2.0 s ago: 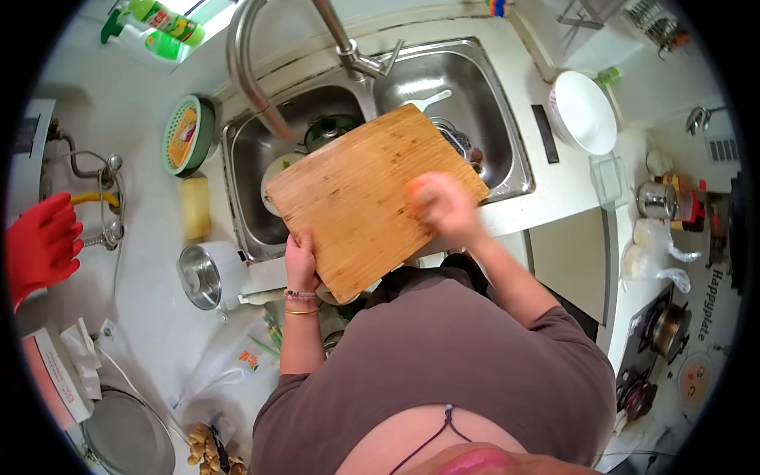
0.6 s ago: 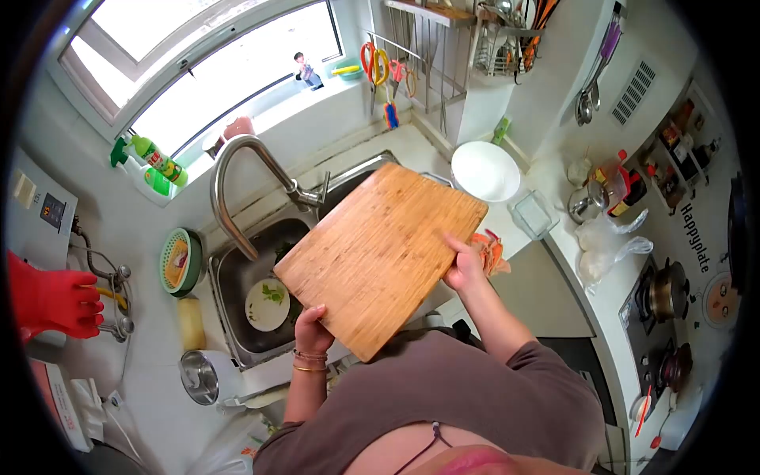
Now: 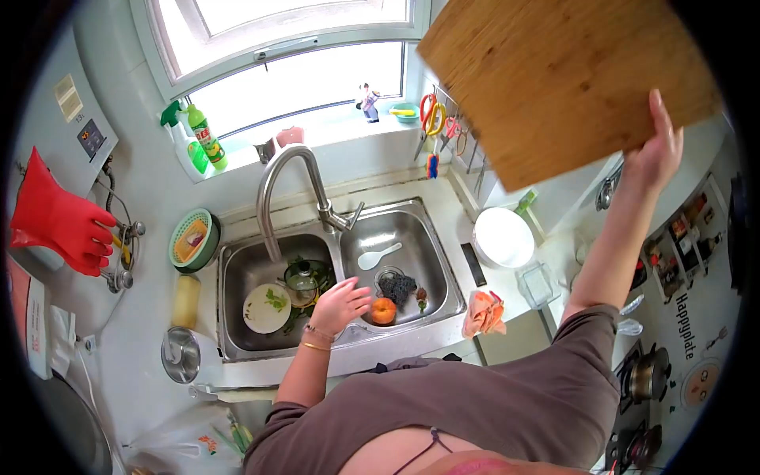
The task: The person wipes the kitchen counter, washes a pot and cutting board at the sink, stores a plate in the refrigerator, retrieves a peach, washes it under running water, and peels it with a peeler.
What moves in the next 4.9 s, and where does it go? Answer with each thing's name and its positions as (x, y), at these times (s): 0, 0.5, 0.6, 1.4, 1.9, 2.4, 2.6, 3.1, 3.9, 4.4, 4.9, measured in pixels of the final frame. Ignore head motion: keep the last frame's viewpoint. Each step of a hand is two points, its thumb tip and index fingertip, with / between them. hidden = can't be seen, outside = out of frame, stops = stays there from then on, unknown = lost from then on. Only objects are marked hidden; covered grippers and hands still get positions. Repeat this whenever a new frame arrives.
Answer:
wooden cutting board: (564, 77) (509, 43) (499, 51) (457, 109) stops
orange cleaning cloth: (484, 313) (484, 313) (484, 313) (484, 313) (484, 313) (486, 308) (433, 334) (268, 359) (396, 332) (457, 311) (463, 310)
left hand: (348, 286)/(356, 280) (310, 330)/(316, 329) (308, 339)/(313, 339) (316, 342)/(320, 341) (279, 335)/(284, 334) (264, 325)/(267, 324) (268, 327)/(270, 326) (232, 337)/(234, 335) (305, 318)/(307, 315) (386, 303)/(379, 291) (392, 301)/(379, 292)
right hand: (653, 93)/(657, 87) (540, 37)/(550, 30) (525, 44)/(534, 38) (494, 69)/(508, 61) (412, 299)/(410, 286) (465, 322)/(471, 308) (418, 348)/(421, 325) (266, 371)/(259, 360) (392, 336)/(394, 332) (464, 317)/(460, 310) (427, 274)/(420, 258)

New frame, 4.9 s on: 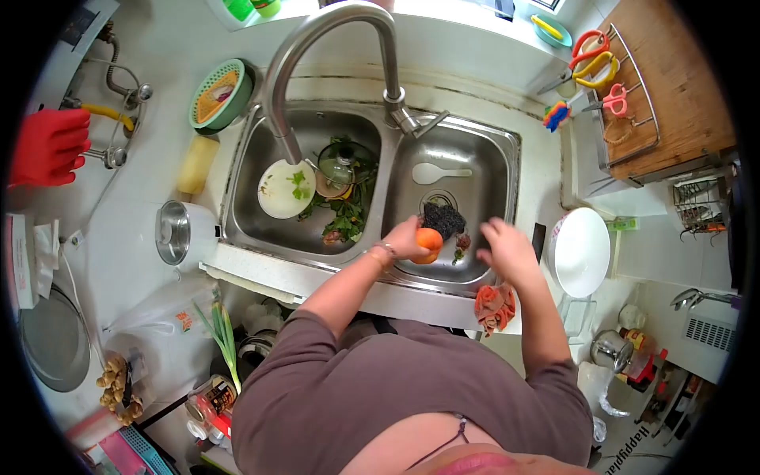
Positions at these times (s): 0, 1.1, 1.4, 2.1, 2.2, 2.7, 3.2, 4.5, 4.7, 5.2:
orange peach: (426, 245) (303, 175) (295, 163) (324, 191) (321, 194) (315, 179) (313, 176) (319, 188) (319, 183) (317, 170)
left hand: (426, 251)/(418, 229) (286, 154)/(304, 152) (295, 155)/(300, 151) (310, 170)/(328, 173) (306, 167)/(330, 173) (297, 160)/(314, 157) (303, 159)/(321, 157) (294, 163)/(317, 162) (292, 157)/(316, 152) (311, 158)/(323, 157)
right hand: (482, 254)/(485, 229) (293, 152)/(292, 155) (298, 155)/(303, 151) (312, 166)/(311, 165) (308, 173)/(308, 171) (308, 166)/(314, 151) (312, 160)/(317, 148) (305, 150)/(307, 157) (295, 165)/(309, 144) (306, 178)/(316, 157)

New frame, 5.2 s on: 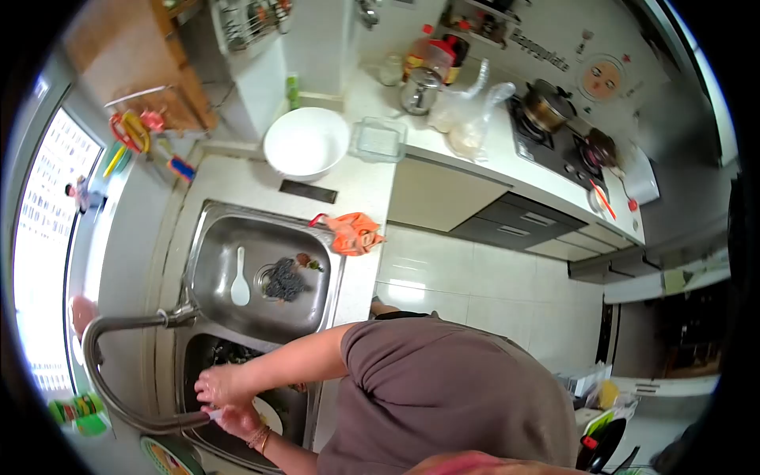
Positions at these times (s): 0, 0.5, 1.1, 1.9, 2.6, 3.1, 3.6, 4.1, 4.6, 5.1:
orange peach: (220, 399) (206, 398) (206, 398) (222, 395) (231, 397) (225, 394) (228, 421) (259, 427) (263, 412) (272, 414)
flat dark metal peeler: (309, 191) (309, 191) (309, 191) (309, 191) (309, 191) (299, 195) (202, 288) (183, 286) (234, 373) (235, 384)
left hand: (213, 401)/(212, 391) (205, 398)/(206, 378) (203, 407)/(201, 389) (210, 411)/(209, 398) (212, 405)/(216, 391) (212, 403)/(213, 384) (236, 412)/(216, 419) (243, 443)/(243, 420) (242, 430)/(245, 399) (249, 424)/(260, 399)
right hand: (225, 410)/(207, 398) (223, 402)/(206, 388) (216, 413)/(207, 402) (227, 423)/(214, 413) (266, 283)/(261, 277) (315, 201)/(311, 189) (210, 275)/(203, 275) (193, 297)/(189, 297) (217, 373)/(220, 382) (244, 404)/(238, 393)

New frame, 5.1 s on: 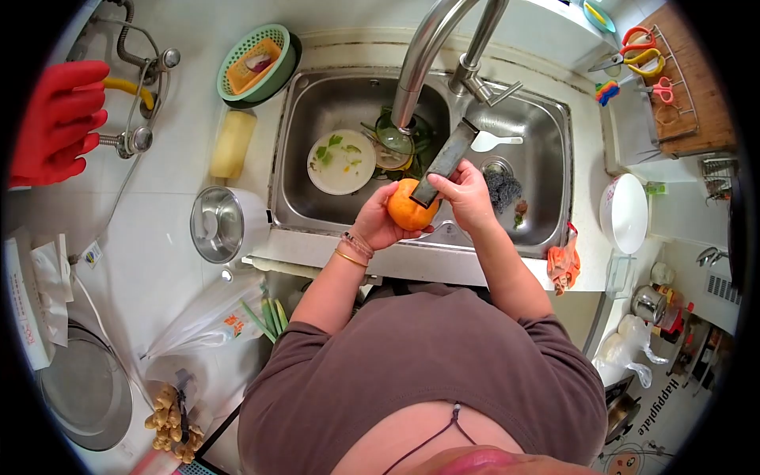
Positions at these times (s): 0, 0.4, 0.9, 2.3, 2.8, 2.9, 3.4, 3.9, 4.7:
orange peach: (412, 205) (412, 211) (405, 212) (371, 185) (386, 212) (390, 215) (393, 213) (395, 202) (398, 198)
flat dark metal peeler: (445, 162) (430, 172) (427, 161) (420, 163) (410, 164) (410, 165) (454, 142) (428, 167) (438, 160)
left hand: (390, 176)/(427, 190) (391, 179)/(430, 197) (388, 183)/(419, 198) (342, 172)/(371, 162) (370, 180)/(406, 194) (379, 179)/(414, 201) (381, 180)/(413, 200) (374, 180)/(398, 181) (375, 184)/(400, 176)
right hand: (433, 177)/(437, 167) (418, 189)/(422, 175) (415, 175)/(418, 163) (402, 171)/(408, 170) (404, 186)/(420, 178) (406, 188)/(420, 178) (444, 152)/(451, 149) (413, 173)/(415, 167) (436, 156)/(423, 152)

